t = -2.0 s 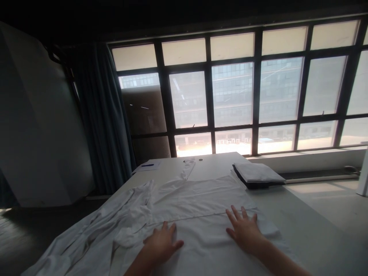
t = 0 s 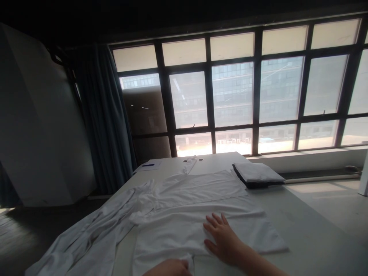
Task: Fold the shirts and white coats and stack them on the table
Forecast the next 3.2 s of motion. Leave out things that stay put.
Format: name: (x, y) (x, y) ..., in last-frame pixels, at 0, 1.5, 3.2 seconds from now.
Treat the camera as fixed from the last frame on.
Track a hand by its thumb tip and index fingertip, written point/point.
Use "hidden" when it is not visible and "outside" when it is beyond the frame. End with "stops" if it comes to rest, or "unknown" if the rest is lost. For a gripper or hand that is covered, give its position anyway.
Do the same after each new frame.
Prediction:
right hand: (206, 244)/(203, 228) outside (219, 207)/(218, 197)

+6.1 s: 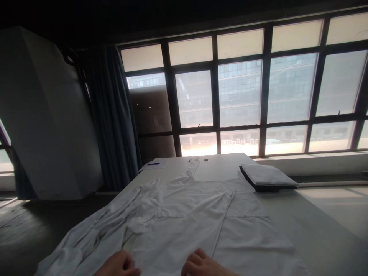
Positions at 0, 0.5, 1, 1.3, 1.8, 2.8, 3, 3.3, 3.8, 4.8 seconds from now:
white long-sleeved coat: (204, 222) (204, 224) (206, 224) (206, 225) (206, 225) (205, 234) stops
right hand: outside outside outside outside (211, 228)/(207, 213) (234, 194)/(235, 195) (234, 193)/(234, 194) (227, 199)/(227, 196) (211, 224)/(210, 209) (219, 216)/(220, 202)

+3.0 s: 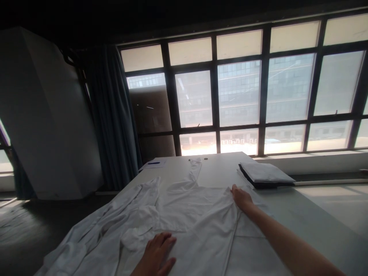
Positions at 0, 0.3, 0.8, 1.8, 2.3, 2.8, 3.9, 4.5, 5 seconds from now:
white long-sleeved coat: (205, 230) (204, 230) (204, 231) (203, 231) (205, 232) (206, 234) (212, 237) stops
left hand: (173, 261)/(175, 241) outside/(177, 241) outside/(178, 241) outside/(206, 270) unknown
right hand: (233, 190)/(233, 191) (226, 195)/(226, 192) (211, 219)/(210, 205) (218, 211)/(219, 199) (223, 207)/(223, 197) (231, 205)/(230, 196) (245, 215)/(243, 204) (257, 204)/(258, 195) (228, 206)/(227, 201)

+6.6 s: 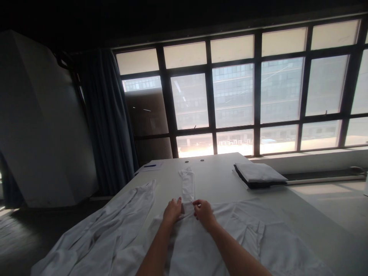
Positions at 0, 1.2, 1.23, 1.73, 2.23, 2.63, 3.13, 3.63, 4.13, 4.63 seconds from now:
left hand: (179, 199)/(177, 203) (184, 209)/(187, 209) (184, 208)/(187, 209) (183, 208)/(183, 204) (181, 205)/(179, 213) (183, 206)/(183, 201) (186, 194)/(185, 202) (193, 199)/(192, 205) (195, 205)/(191, 188) (198, 197)/(196, 186)
right hand: (196, 205)/(192, 204) (203, 206)/(197, 199) (202, 206)/(197, 201) (203, 200)/(200, 197) (195, 205)/(196, 211) (196, 211)/(192, 198) (197, 194)/(197, 198) (199, 208)/(194, 196) (208, 189)/(204, 183) (201, 181)/(200, 181)

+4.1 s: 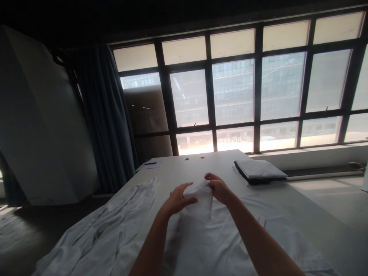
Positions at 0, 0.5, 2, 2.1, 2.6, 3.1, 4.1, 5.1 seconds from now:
white long-sleeved coat: (214, 239) (215, 238) (212, 237) (214, 241) (213, 240) (213, 240) (213, 239) (213, 232)
left hand: (196, 201)/(192, 184) (199, 193)/(197, 182) (190, 207)/(193, 208) (181, 199)/(183, 206) (167, 202)/(163, 208) (165, 202)/(162, 201) (165, 202)/(163, 200) (169, 203)/(166, 202)
right hand: (209, 185)/(205, 179) (202, 178)/(201, 177) (225, 170)/(218, 171) (233, 165)/(224, 185) (200, 206)/(200, 204) (199, 205)/(196, 198) (200, 207)/(197, 202) (225, 254)/(218, 227)

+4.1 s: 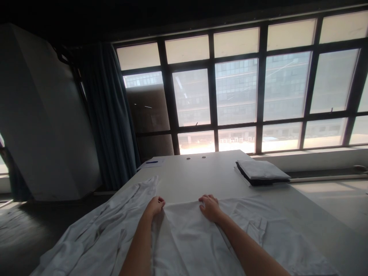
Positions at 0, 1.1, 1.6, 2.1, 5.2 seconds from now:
white long-sleeved coat: (214, 239) (214, 232) (219, 233) (216, 231) (213, 230)
left hand: (166, 201)/(164, 199) (170, 202)/(167, 201) (188, 197)/(186, 195) (183, 200)/(179, 204) (165, 198)/(161, 204)
right hand: (201, 206)/(198, 201) (226, 254)/(219, 228) (245, 266)/(233, 247) (235, 252)/(226, 240) unknown

